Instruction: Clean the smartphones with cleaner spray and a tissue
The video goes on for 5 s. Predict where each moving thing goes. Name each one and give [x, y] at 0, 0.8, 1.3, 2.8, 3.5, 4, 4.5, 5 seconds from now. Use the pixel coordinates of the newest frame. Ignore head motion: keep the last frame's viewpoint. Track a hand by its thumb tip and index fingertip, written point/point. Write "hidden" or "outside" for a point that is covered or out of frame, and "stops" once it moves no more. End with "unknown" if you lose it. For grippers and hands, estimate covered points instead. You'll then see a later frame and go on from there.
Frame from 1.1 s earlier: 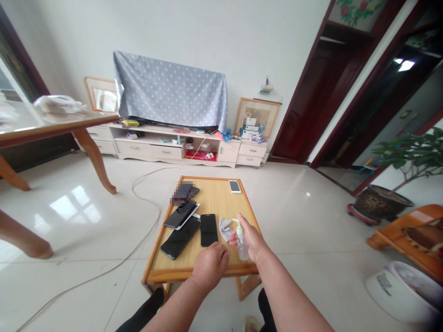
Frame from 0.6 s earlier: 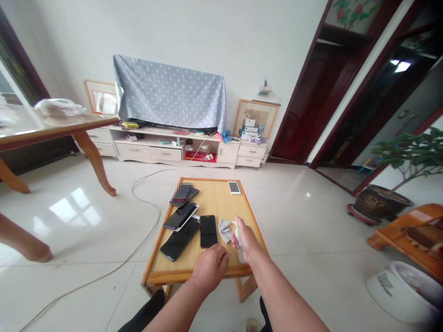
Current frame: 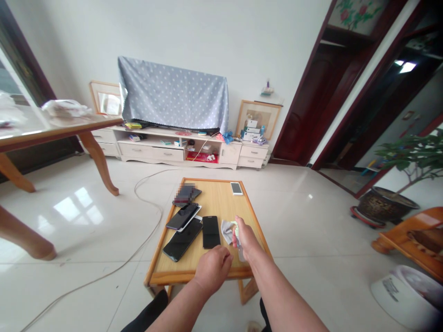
small clear spray bottle with pale green pump: [239, 243] [238, 242] [237, 240] [240, 243] [248, 238] [238, 239] [230, 236] [232, 234]
white tissue: [227, 231] [227, 231] [227, 231] [227, 231] [231, 223] [224, 223] [219, 224] [221, 225]
left hand: [229, 256]/[228, 263] [229, 256]/[227, 264] [229, 256]/[227, 264] [230, 256]/[228, 263] [229, 223]/[228, 228] [218, 214]/[226, 214] [217, 217]/[222, 215] [218, 217]/[222, 215]
right hand: [237, 217]/[234, 235] [236, 217]/[234, 233] [239, 216]/[236, 233] [239, 219]/[237, 234] [252, 212]/[243, 228] [236, 215]/[233, 234] [230, 216]/[227, 234] [234, 216]/[231, 231]

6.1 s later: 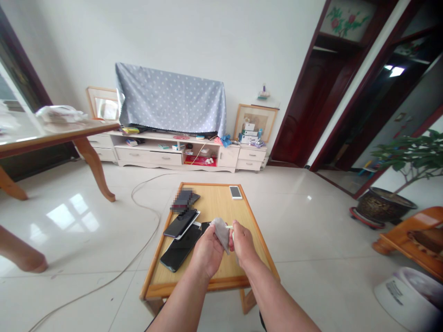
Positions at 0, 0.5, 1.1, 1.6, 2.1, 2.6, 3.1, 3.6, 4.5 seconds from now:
small clear spray bottle with pale green pump: [234, 243] [234, 240] [235, 237] [232, 227] [224, 218] [220, 222] [224, 223] [226, 222] [224, 226]
white tissue: [221, 233] [222, 233] [222, 236] [216, 231] [206, 230] [207, 234] [212, 237] [213, 238] [215, 241]
left hand: [216, 224]/[224, 224] [218, 224]/[226, 224] [218, 226]/[225, 224] [211, 225]/[217, 220] [199, 224]/[205, 220] [198, 225]/[204, 221] [204, 227]/[209, 223] [206, 227]/[211, 225] [208, 228]/[212, 226]
right hand: [235, 222]/[232, 239] [237, 221]/[234, 237] [240, 218]/[232, 224] [227, 227]/[227, 222] [224, 220]/[225, 213] [228, 215]/[226, 214] [233, 213]/[230, 213] [232, 215]/[229, 216] [232, 217]/[229, 218]

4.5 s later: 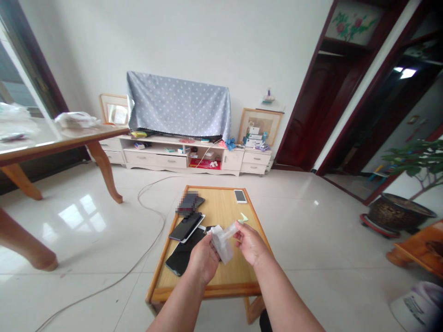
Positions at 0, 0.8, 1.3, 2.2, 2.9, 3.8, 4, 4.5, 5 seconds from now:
small clear spray bottle with pale green pump: [230, 231] [232, 229] [234, 233] [240, 250] [235, 253] stops
left hand: [214, 232]/[218, 230] [216, 234]/[221, 231] [223, 237]/[226, 234] [216, 231]/[220, 229] stops
right hand: [238, 221]/[235, 223] [239, 223]/[237, 224] [248, 218]/[236, 225] [247, 222]/[234, 240] [234, 228]/[229, 249] [236, 227]/[231, 247] stops

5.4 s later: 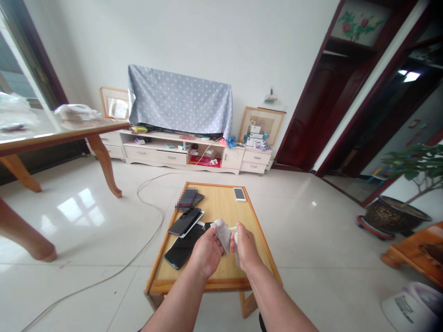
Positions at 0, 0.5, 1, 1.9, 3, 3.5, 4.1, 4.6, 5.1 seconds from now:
left hand: [217, 227]/[222, 225] [223, 226]/[229, 227] [231, 226]/[232, 231] [220, 224]/[227, 227] [219, 224]/[226, 224] stops

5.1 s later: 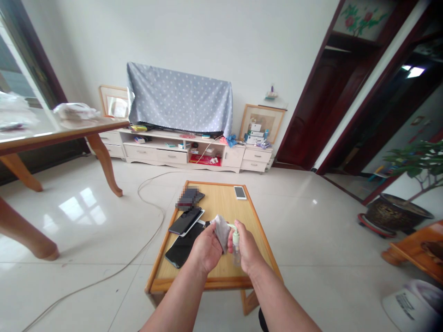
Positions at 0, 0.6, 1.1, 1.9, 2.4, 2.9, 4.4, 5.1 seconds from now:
small clear spray bottle with pale green pump: [236, 246] [236, 248] [237, 246] [237, 246] [240, 241] [230, 225] [209, 182] [204, 183]
white tissue: [221, 232] [221, 233] [222, 232] [222, 233] [221, 237] [213, 231] [190, 216] [189, 215]
left hand: [218, 222]/[225, 221] [218, 222]/[224, 221] [218, 222]/[225, 221] [218, 223]/[225, 222] [217, 222]/[222, 220] [210, 224]/[211, 215] [187, 212]/[186, 206] [185, 210]/[185, 205]
right hand: [237, 221]/[231, 240] [235, 223]/[231, 240] [238, 221]/[232, 240] [240, 220]/[232, 239] [253, 217]/[236, 234] [225, 216]/[227, 212] [202, 177]/[206, 177] [197, 179]/[203, 177]

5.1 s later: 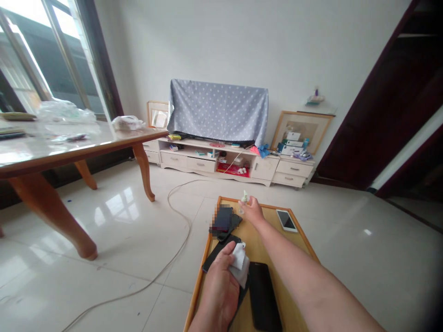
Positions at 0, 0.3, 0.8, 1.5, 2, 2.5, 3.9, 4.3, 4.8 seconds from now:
white tissue: [239, 263] [242, 264] [315, 317] outside outside [336, 331] outside [354, 331] [334, 330]
left hand: [234, 255]/[231, 243] [235, 256]/[232, 243] [313, 318]/[305, 294] outside/[318, 302] outside/[333, 314] outside/[326, 311] outside/[336, 322] outside/[343, 330] [334, 331]/[324, 328]
right hand: [241, 202]/[248, 198] [263, 243]/[255, 240] [321, 323]/outside outside/[322, 308] [396, 325]/outside [408, 327]/[332, 286] outside/[329, 311] [386, 322]/[332, 309] outside/[324, 294]

